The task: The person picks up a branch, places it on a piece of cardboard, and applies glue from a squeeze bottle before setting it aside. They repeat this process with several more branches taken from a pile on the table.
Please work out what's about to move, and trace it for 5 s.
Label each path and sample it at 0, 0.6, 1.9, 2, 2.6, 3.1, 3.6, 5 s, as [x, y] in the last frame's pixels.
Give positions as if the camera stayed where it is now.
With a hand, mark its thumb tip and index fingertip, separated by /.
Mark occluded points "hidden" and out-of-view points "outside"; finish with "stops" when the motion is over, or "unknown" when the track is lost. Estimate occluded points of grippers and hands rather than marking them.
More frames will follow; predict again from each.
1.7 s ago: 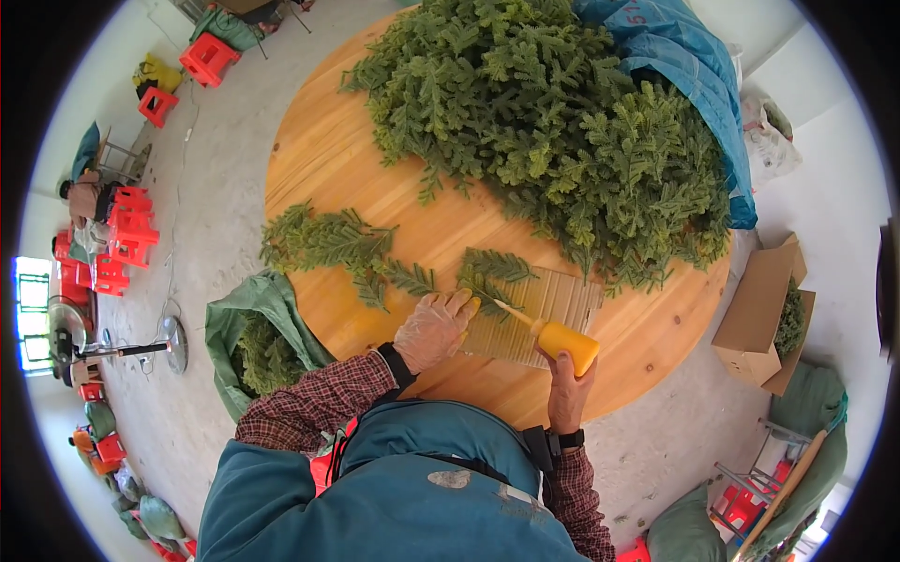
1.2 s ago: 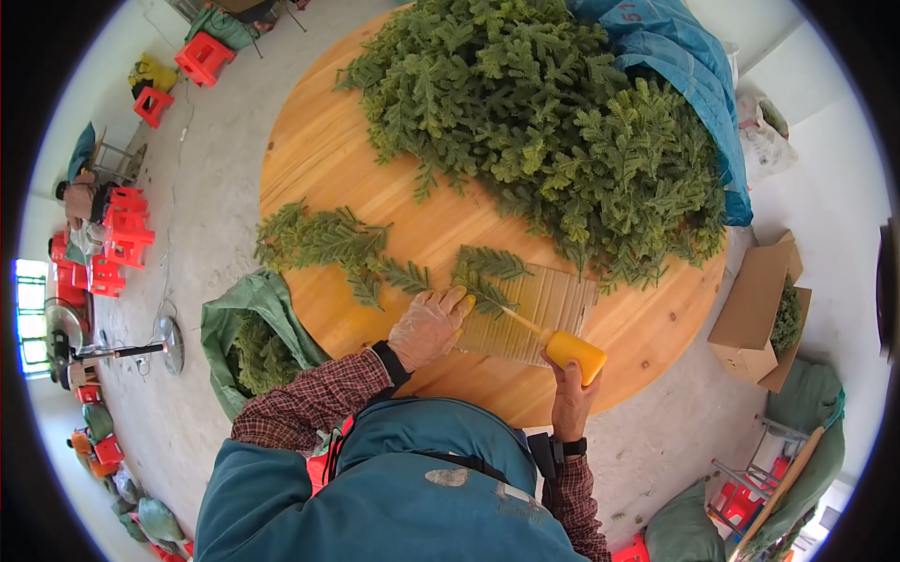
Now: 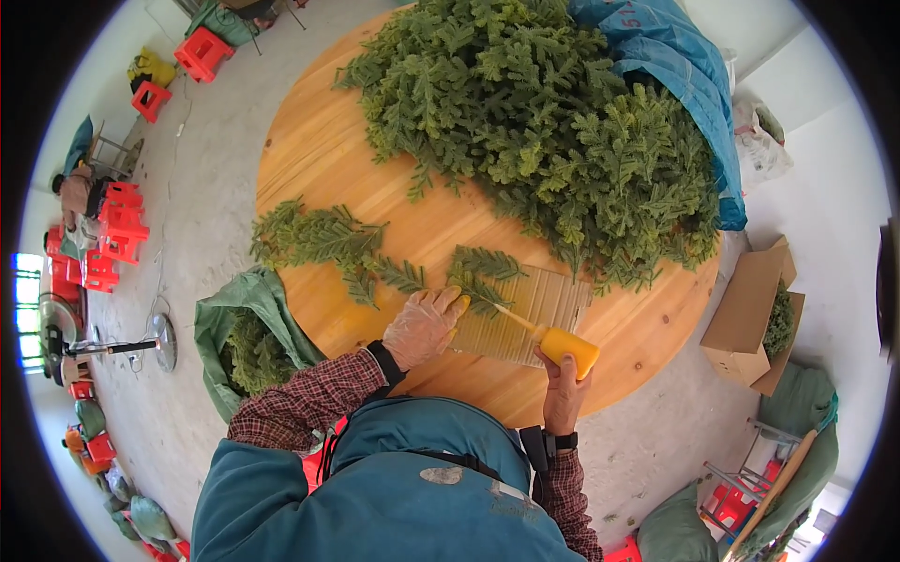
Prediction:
yellow glue squeeze bottle: [567, 350] [584, 357] [589, 370] [590, 371] [583, 360] [565, 342] [573, 349] [591, 360]
green fir sprig: [478, 294] [481, 294] [413, 278] stops
green fir sprig: [489, 263] [489, 263] [497, 265] [499, 265] [497, 302] stops
left hand: [448, 333]/[462, 299] [447, 331]/[462, 299] [476, 278]/[479, 248] [479, 278]/[482, 249] [459, 339]/[478, 305] stops
right hand: [571, 354]/[573, 339] [587, 360]/[590, 348] [601, 377]/[589, 358] [602, 378]/[590, 358] [592, 366]/[584, 346] [570, 346]/[569, 332] [575, 351]/[579, 339] [596, 363]/[598, 350]

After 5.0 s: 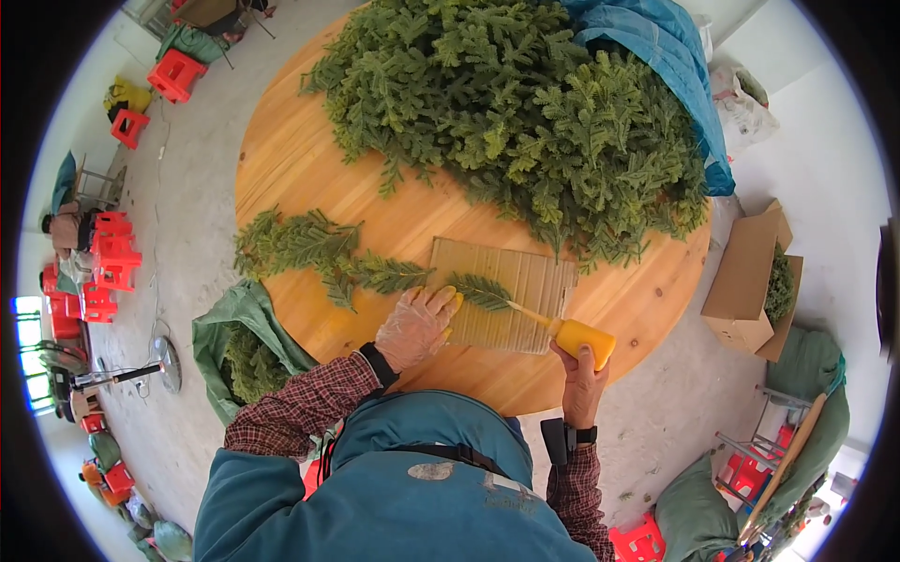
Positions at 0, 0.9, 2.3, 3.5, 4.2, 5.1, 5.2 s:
yellow glue squeeze bottle: [584, 341] hidden [589, 339] [597, 340] [607, 359] stops
green fir sprig: [480, 291] [484, 288] [479, 289] [479, 288] [477, 315] hidden hidden
left hand: [445, 332]/[456, 298] [445, 332]/[456, 298] [467, 330]/[481, 300] [467, 329]/[481, 300] [466, 321]/[471, 298] [390, 192]/[372, 188] [379, 198]/[363, 193]

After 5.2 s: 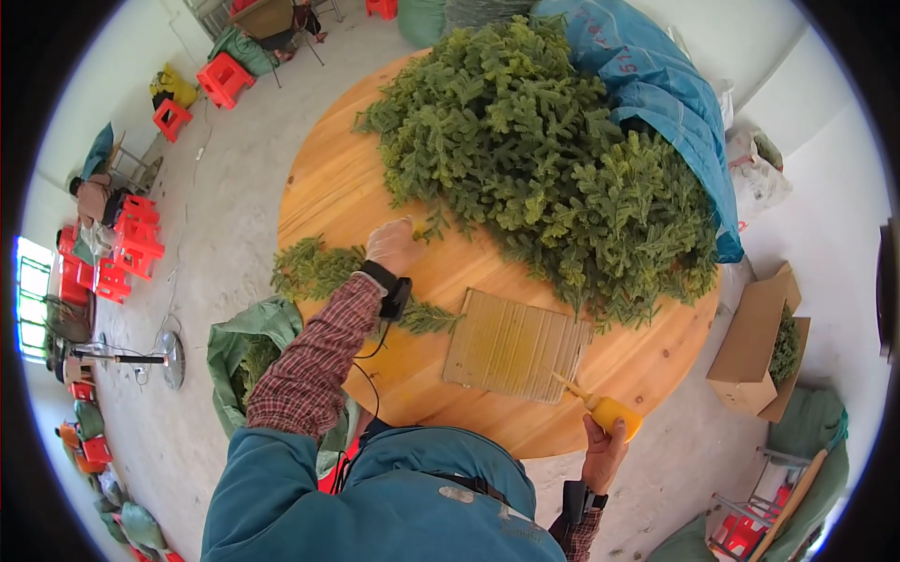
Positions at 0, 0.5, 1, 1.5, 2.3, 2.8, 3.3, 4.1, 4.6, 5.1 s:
yellow glue squeeze bottle: [613, 416] [617, 411] [594, 413] [572, 407] [557, 401] [562, 409] [556, 404] [574, 426] [586, 431] [607, 433]
green fir sprig: [432, 225] [490, 361] [496, 366] [499, 358] [500, 358] [497, 356] [499, 356] [500, 357] [501, 356] [507, 374]
left hand: [419, 244]/[404, 236] [472, 341]/[477, 325] [465, 376]/[485, 360] [471, 372]/[485, 357] [472, 372]/[484, 359] [472, 369]/[483, 358] [475, 368]/[485, 358] [474, 366]/[484, 359] [473, 365]/[482, 358] [498, 379]/[515, 361]
right hand: [626, 420]/[618, 404] [628, 416]/[621, 400] [601, 420]/[596, 402] [567, 415]/[580, 402] [544, 408]/[570, 394] [547, 418]/[572, 404] [536, 414]/[569, 396] [561, 434]/[585, 421] [576, 438]/[599, 426] [607, 441]/[613, 427]

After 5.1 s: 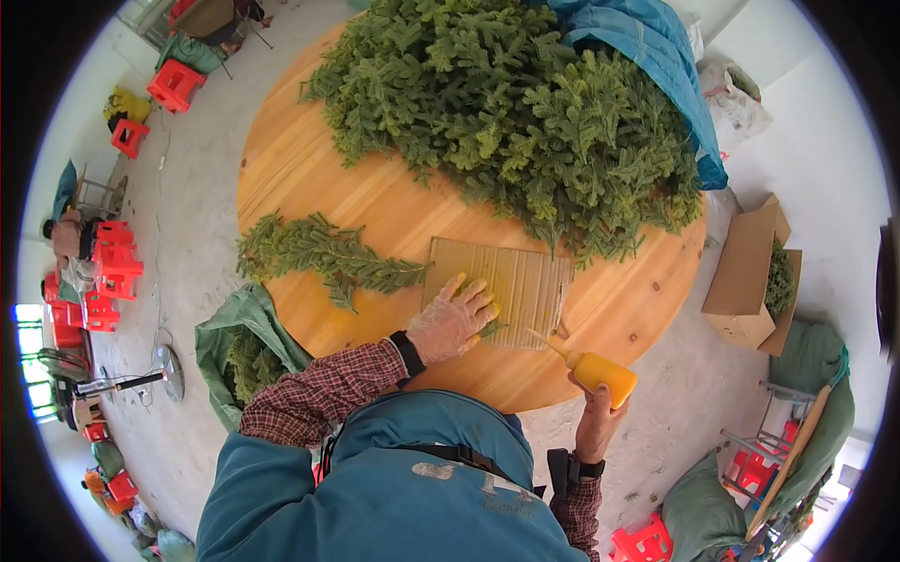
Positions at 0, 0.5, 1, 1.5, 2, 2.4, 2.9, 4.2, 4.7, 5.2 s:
yellow glue squeeze bottle: [602, 377] [607, 378] [599, 371] [623, 382] [626, 386] [600, 365] [589, 361] [554, 336] [570, 356] [563, 343]
green fir sprig: [485, 323] [433, 282] [350, 243] hidden hidden hidden hidden hidden hidden hidden
green fir sprig: hidden hidden hidden [546, 230] [513, 252] [452, 292] [484, 293] stops
left hand: [479, 330]/[494, 308] [424, 303]/[428, 269] [344, 256]/[336, 224] [550, 263]/[526, 264] [512, 281]/[500, 294] [472, 339]/[467, 338] [480, 340]/[484, 310] [462, 326]/[479, 293] stops
right hand: [602, 385]/[608, 369] [612, 387]/[614, 364] [603, 379]/[610, 356] [626, 391]/[628, 369] [631, 393]/[632, 374] [603, 371]/[605, 353] [592, 367]/[592, 349] [544, 343]/[564, 332] [561, 363]/[579, 351] [554, 350]/[573, 339]

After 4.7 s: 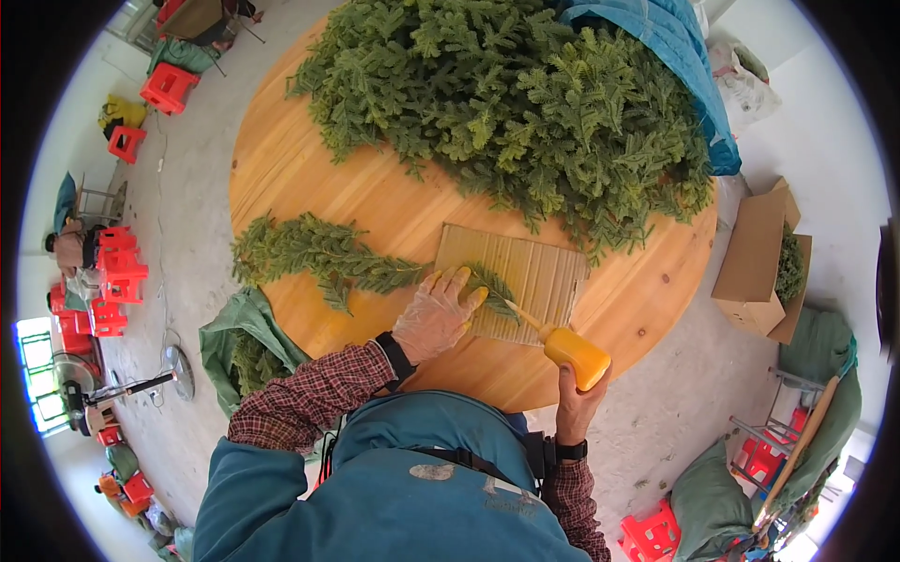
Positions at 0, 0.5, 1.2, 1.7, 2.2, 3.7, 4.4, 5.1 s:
yellow glue squeeze bottle: [575, 355] [568, 343] [582, 366] [588, 381] [578, 363] [609, 373] [559, 342] [570, 344]
green fir sprig: [489, 288] [490, 288] [491, 287] hidden hidden [409, 259] [385, 252] [385, 252]
right hand: [565, 364]/[585, 350] [558, 351]/[579, 338] [572, 372]/[591, 362] [584, 387]/[598, 375] [574, 370]/[585, 357] [620, 381]/[611, 358] [577, 345]/[566, 323] [588, 352]/[568, 327]

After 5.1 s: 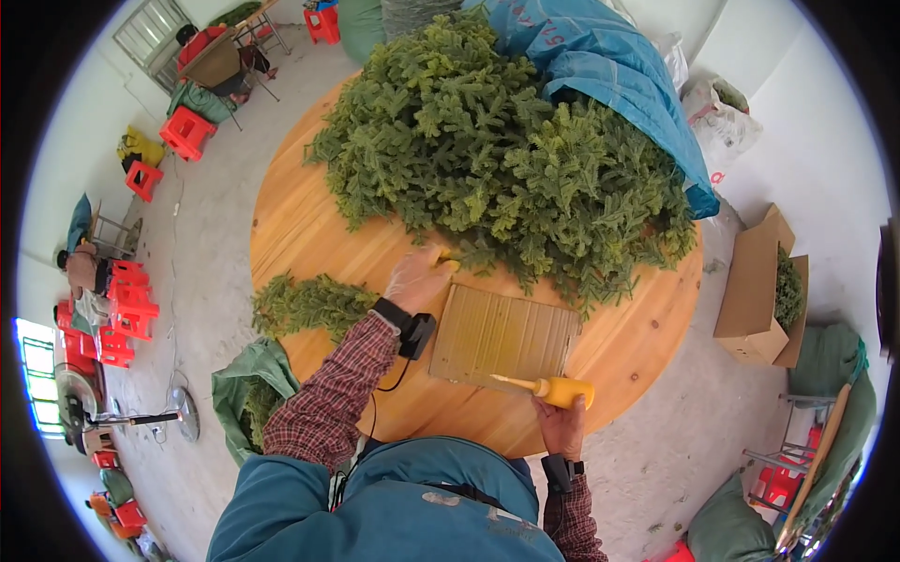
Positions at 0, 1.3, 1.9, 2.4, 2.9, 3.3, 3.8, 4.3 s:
yellow glue squeeze bottle: [565, 392] [556, 397] [549, 391] [547, 388] [554, 391] [549, 387] [550, 386] [559, 391]
green fir sprig: [475, 259] [483, 348] stops
left hand: [455, 267]/[444, 258] [461, 373]/[469, 349] stops
right hand: [582, 398]/[563, 377] [553, 410]/[566, 382] [545, 402]/[559, 381] [540, 399]/[559, 378] [545, 402]/[564, 382] [543, 395]/[560, 378] [542, 395]/[562, 377] [549, 400]/[569, 381]

